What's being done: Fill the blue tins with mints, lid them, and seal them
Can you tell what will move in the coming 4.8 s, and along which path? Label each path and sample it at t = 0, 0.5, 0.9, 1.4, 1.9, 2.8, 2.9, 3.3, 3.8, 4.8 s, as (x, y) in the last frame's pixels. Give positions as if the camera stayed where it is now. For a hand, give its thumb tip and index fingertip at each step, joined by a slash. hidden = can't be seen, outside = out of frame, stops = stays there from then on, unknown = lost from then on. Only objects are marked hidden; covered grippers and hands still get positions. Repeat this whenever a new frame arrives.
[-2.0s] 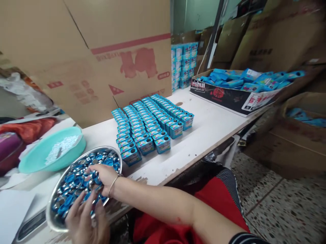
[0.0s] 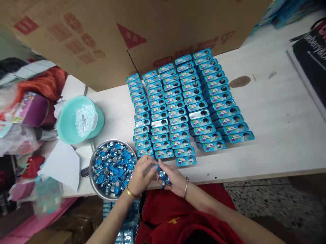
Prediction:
handful of blue and silver caps: (164, 178) (165, 172) (167, 166) (162, 163) (157, 158) (159, 146) (158, 144) (161, 133) (161, 140) (158, 136)
left hand: (156, 166)/(158, 168) (149, 148)/(145, 153) (148, 150)/(143, 153) (154, 154)/(156, 156) (145, 145)/(145, 145) (157, 142)/(155, 145) (156, 141)/(154, 143) (147, 136)/(144, 137) (144, 137)/(139, 140) (143, 129)/(142, 129)
right hand: (158, 159)/(155, 170) (159, 159)/(158, 161) (161, 152)/(161, 156) (153, 149)/(153, 147) (148, 148)/(148, 147) (154, 134)/(156, 134) (154, 131)/(157, 132) (158, 118)/(160, 125) (156, 131)/(155, 131) (153, 126)/(154, 133)

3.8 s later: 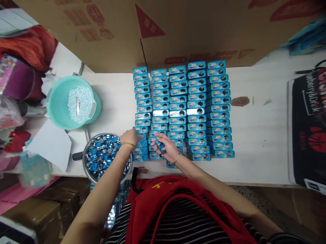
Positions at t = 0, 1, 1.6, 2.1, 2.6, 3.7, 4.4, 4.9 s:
handful of blue and silver caps: (160, 146) (158, 143) (159, 141) (163, 137) (160, 134) (160, 131) (160, 123) (159, 116)
left hand: (143, 137)/(137, 138) (143, 129)/(142, 129) (153, 135)/(153, 131) (147, 122)/(142, 123) (155, 129)/(155, 125) (158, 125)/(157, 123) (148, 108)/(142, 110) (149, 106)/(149, 109)
right hand: (158, 137)/(156, 136) (156, 133)/(155, 138) (155, 132)/(155, 137) (159, 125)/(157, 130) (157, 120)/(158, 125) (158, 114)/(150, 122) (160, 111)/(157, 119) (161, 102)/(157, 113)

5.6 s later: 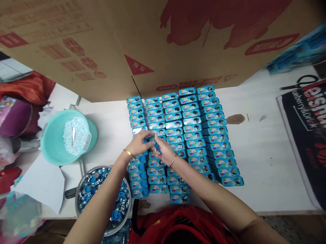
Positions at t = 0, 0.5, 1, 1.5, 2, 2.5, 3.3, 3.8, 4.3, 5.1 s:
handful of blue and silver caps: (157, 147) (158, 145) (156, 141) hidden hidden hidden hidden hidden hidden hidden
handful of blue and silver caps: hidden hidden hidden hidden hidden hidden (109, 209) (132, 175) (158, 139) (153, 128)
left hand: (154, 140)/(153, 137) (143, 123)/(138, 124) (154, 138)/(155, 136) (141, 117)/(136, 118) (121, 139)/(119, 142) (103, 218)/(107, 216) (100, 213)/(102, 205) (123, 167)/(125, 166) (136, 111)/(135, 111) (148, 116)/(148, 118)
right hand: (154, 133)/(154, 142) (155, 129)/(151, 137) (159, 122)/(152, 130) (158, 126)/(153, 132) (118, 185)/(120, 181) (113, 208)/(100, 196) (99, 200)/(100, 199) (125, 164)/(127, 162) (152, 124)/(153, 132) (149, 112)/(148, 123)

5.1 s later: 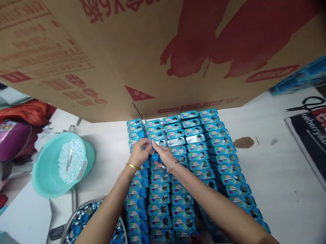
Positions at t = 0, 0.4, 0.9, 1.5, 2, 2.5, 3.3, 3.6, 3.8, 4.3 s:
handful of blue and silver caps: (156, 159) (160, 153) (161, 151) (161, 153) (167, 151) (173, 150) (178, 148) (179, 147) (179, 147) (178, 152)
left hand: (151, 143)/(151, 144) (139, 128)/(134, 129) (155, 142)/(155, 139) (139, 122)/(133, 123) (167, 143)/(159, 145) (154, 121)/(154, 121) (171, 137)/(166, 133) (157, 126)/(154, 127) (159, 126)/(154, 128) (176, 144)/(172, 142)
right hand: (151, 141)/(151, 151) (156, 136)/(151, 142) (158, 134)/(154, 144) (151, 141)/(151, 146) (155, 148)/(156, 149) (169, 134)/(168, 144) (171, 133)/(167, 133) (176, 134)/(173, 138) (177, 134)/(173, 139) (177, 136)/(173, 142)

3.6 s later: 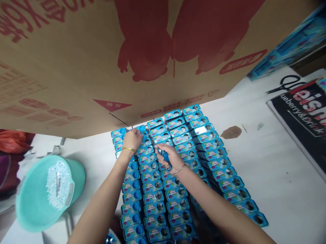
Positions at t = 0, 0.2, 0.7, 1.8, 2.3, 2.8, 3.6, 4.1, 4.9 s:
handful of blue and silver caps: (164, 156) (164, 156) (163, 162) (166, 169) (166, 173) (168, 178) (175, 186) (173, 194) (173, 185)
left hand: (142, 135)/(139, 137) (145, 134)/(140, 137) (159, 154)/(157, 152) (160, 158)/(160, 154) (148, 148)/(145, 151) (161, 163)/(159, 159) (154, 156)/(147, 158) (171, 187)/(170, 189) (156, 164)/(151, 166)
right hand: (158, 144)/(157, 147) (159, 142)/(157, 147) (159, 145)/(158, 151) (164, 150)/(159, 155) (164, 153)/(157, 157) (163, 158)/(155, 161) (170, 173)/(166, 173) (170, 172)/(167, 176) (172, 175)/(170, 179)

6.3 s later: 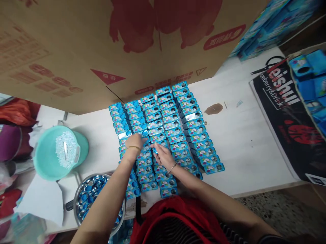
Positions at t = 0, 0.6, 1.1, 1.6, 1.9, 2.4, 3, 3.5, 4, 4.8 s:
handful of blue and silver caps: hidden hidden hidden hidden hidden hidden hidden (110, 225) outside (167, 204)
left hand: (146, 138)/(142, 141) (147, 147)/(147, 148) (148, 145)/(142, 147) (149, 158)/(150, 161) (149, 153)/(143, 156) (125, 182)/(126, 180) (92, 242)/(98, 237) outside/(100, 233) outside (156, 191)/(156, 192)
right hand: (154, 142)/(150, 147) (158, 144)/(152, 151) (156, 156)/(155, 155) (154, 157)/(155, 153) (160, 159)/(160, 159) (125, 195)/(124, 188) (112, 208)/(105, 207) (101, 215)/(104, 220) (170, 233)/outside (157, 192)/(158, 191)

